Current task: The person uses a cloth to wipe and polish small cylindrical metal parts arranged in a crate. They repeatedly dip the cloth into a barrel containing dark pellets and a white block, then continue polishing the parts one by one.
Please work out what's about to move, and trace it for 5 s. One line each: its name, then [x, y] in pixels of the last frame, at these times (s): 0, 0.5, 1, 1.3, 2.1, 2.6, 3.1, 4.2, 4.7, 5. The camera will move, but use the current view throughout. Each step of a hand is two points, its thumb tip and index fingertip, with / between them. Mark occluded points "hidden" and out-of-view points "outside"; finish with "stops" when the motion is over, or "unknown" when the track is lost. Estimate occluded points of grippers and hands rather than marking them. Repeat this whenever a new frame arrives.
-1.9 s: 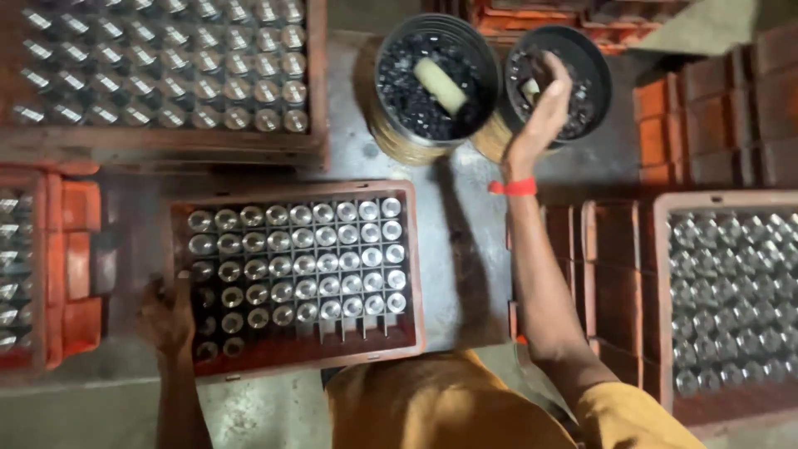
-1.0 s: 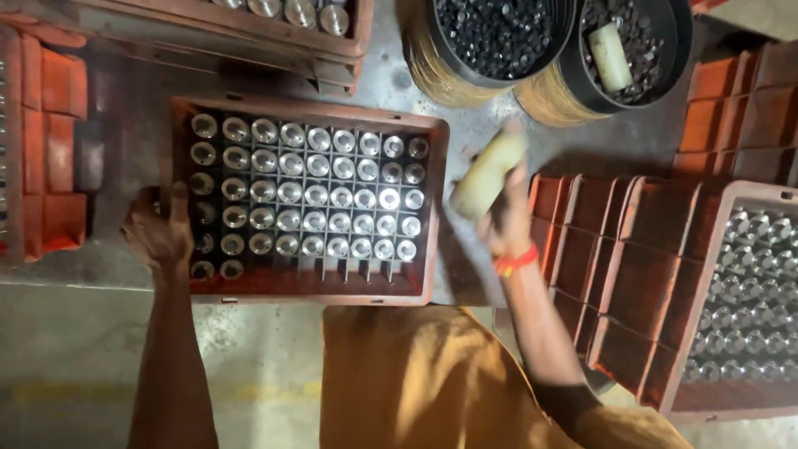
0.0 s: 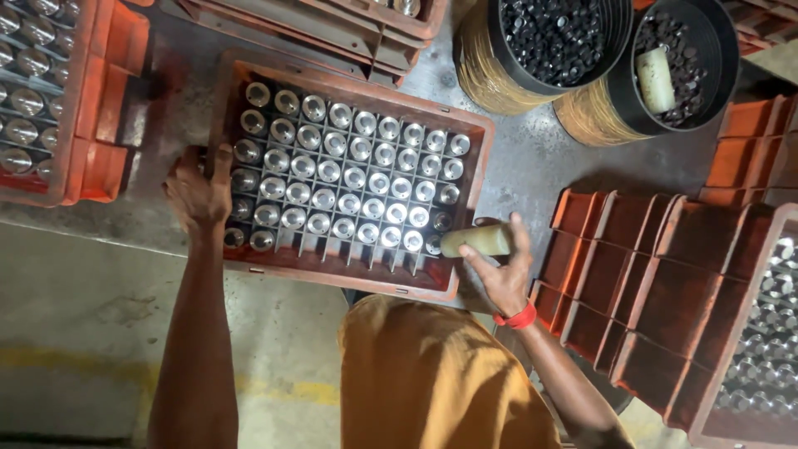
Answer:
white cylindrical block: [478, 241] [484, 216] [499, 173] [505, 143] [487, 109] [457, 112] [460, 158] [456, 194] [441, 229] [454, 235]
left hand: [230, 142]/[207, 159] [236, 133]/[217, 152] [221, 140]/[214, 136] [195, 163]/[195, 155] [214, 194]/[203, 194] [216, 192]/[204, 193] stops
right hand: [467, 248]/[503, 216] [471, 227]/[482, 216] [482, 180]/[503, 161] [490, 144]/[522, 124] [480, 116]/[513, 92] [439, 120]/[464, 97] [450, 160]/[476, 138] [446, 198]/[467, 183] [428, 235]/[443, 222] [445, 240]/[468, 229]

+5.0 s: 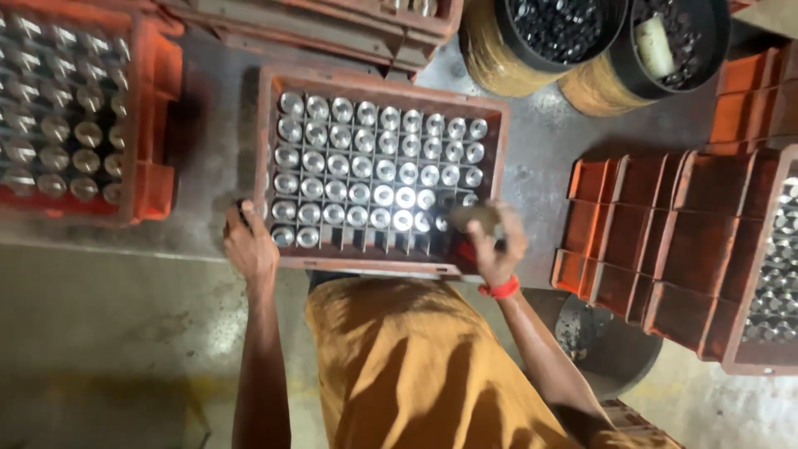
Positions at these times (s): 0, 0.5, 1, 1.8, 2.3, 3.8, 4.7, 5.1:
white cylindrical block: [475, 220] [473, 236] [434, 196] [397, 199] [423, 163] [373, 86] [384, 127] [379, 148]
left hand: [247, 203]/[244, 206] [247, 203]/[242, 203] [252, 201]/[248, 205] [254, 199]/[250, 203] [256, 199]/[252, 201] [258, 195]/[255, 198] stops
right hand: [465, 226]/[486, 213] [475, 234]/[492, 211] [423, 207]/[437, 190] [390, 207]/[399, 188] [422, 161]/[437, 137] [364, 88]/[374, 52] [380, 128]/[399, 97] [375, 150]/[388, 124]

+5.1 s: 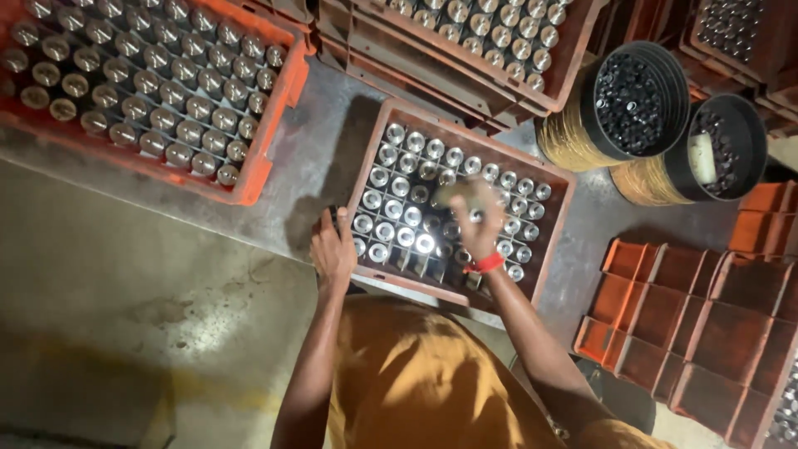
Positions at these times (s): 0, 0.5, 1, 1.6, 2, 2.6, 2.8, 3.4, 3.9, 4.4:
white cylindrical block: [461, 195] [458, 211] [429, 233] [403, 219] [388, 234] [394, 245] [376, 236] [400, 223] [408, 212] [422, 175]
left hand: [343, 211]/[331, 210] [343, 212]/[332, 214] [344, 211]/[333, 213] [339, 210]/[336, 213] [324, 212]/[333, 212] [323, 212]/[335, 217] [323, 211]/[332, 212] [327, 211]/[334, 212] [332, 213]/[334, 214] [334, 215]/[335, 221]
right hand: [457, 195]/[475, 176] [452, 218]/[474, 197] [420, 243]/[432, 226] [401, 223]/[414, 200] [379, 241]/[391, 215] [388, 257]/[407, 235] [362, 251]/[363, 232] [392, 231]/[393, 217] [407, 216]/[417, 191] [418, 179]/[435, 155]

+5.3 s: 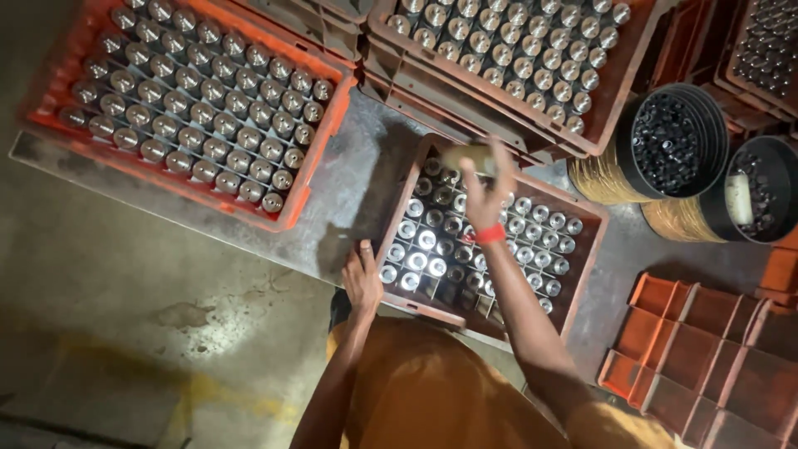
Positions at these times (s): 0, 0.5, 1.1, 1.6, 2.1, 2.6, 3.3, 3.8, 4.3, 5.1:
white cylindrical block: [471, 158] [459, 158] [498, 171] [478, 266] [465, 254] [484, 231] [544, 269] [662, 203] [662, 172] [662, 172]
left hand: [366, 241]/[363, 243] [369, 242]/[369, 245] [369, 245]/[368, 245] [361, 244]/[362, 244] [356, 245]/[358, 242] [380, 256]/[369, 241] [352, 249]/[344, 241] [352, 247]/[345, 238] [362, 252]/[358, 243] [383, 280]/[381, 273]
right hand: [463, 164]/[490, 139] [453, 160]/[473, 135] [486, 174]/[510, 154] [469, 272]/[481, 250] [457, 262]/[473, 244] [467, 235]/[484, 215] [538, 274]/[559, 255] [661, 195]/[702, 190] [616, 199]/[624, 185] [405, 289]/[402, 281]

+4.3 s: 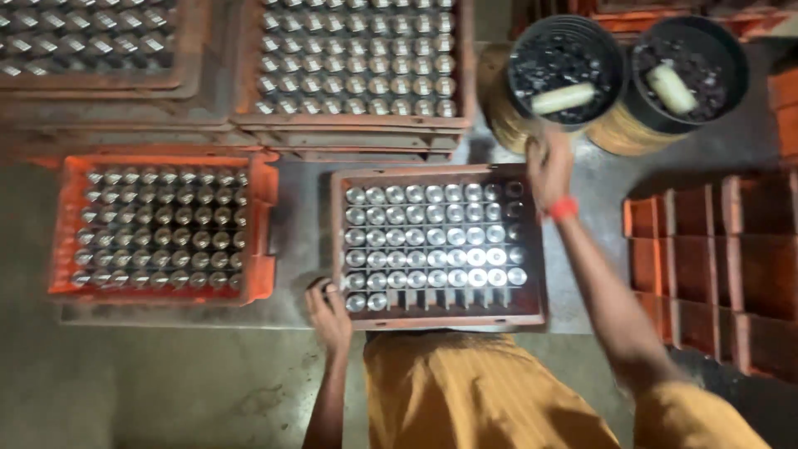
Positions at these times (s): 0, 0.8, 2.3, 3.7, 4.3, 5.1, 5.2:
left hand: [331, 288]/[328, 281] [369, 305]/[365, 299] [372, 276]/[359, 268] [374, 251]/[357, 243] [375, 281]/[368, 258] [375, 231]/[363, 225] [359, 235]/[352, 228]
right hand: [534, 142]/[532, 127] [384, 306]/[380, 300] [383, 286]/[384, 279] [381, 261]/[384, 252] [397, 281]/[400, 259] [385, 238]/[389, 229] [402, 232]/[406, 224]

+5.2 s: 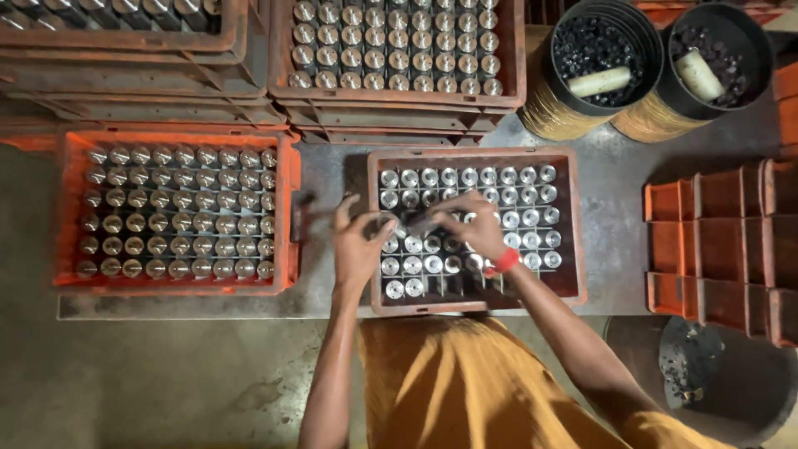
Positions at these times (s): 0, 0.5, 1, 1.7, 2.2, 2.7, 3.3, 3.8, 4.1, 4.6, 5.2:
small metal cylinder: [410, 198] [410, 198] [412, 199] [440, 209] [412, 198] [410, 201] [410, 201] hidden hidden hidden hidden
small metal cylinder: [450, 197] [450, 197] [450, 197] [450, 197] [450, 197] [450, 197] [450, 197] [450, 197] [450, 197] [457, 198] [466, 199]
left hand: [389, 221]/[380, 215] [392, 249]/[397, 224] [391, 200]/[378, 187] [397, 209]/[387, 198] [397, 209]/[398, 196] [405, 177]/[384, 157] [396, 201]/[396, 173] [444, 176]/[423, 158] [435, 168]/[421, 162] [429, 191]/[431, 169] [429, 190]/[418, 185]
right hand: [434, 218]/[436, 210] [418, 246]/[414, 222] [415, 204]/[411, 190] [438, 181]/[432, 190] [423, 208]/[418, 191] [403, 179]/[406, 167] [417, 201]/[422, 173] [443, 177]/[448, 157] [467, 169]/[473, 159] [452, 193]/[453, 170] [475, 183]/[477, 174]

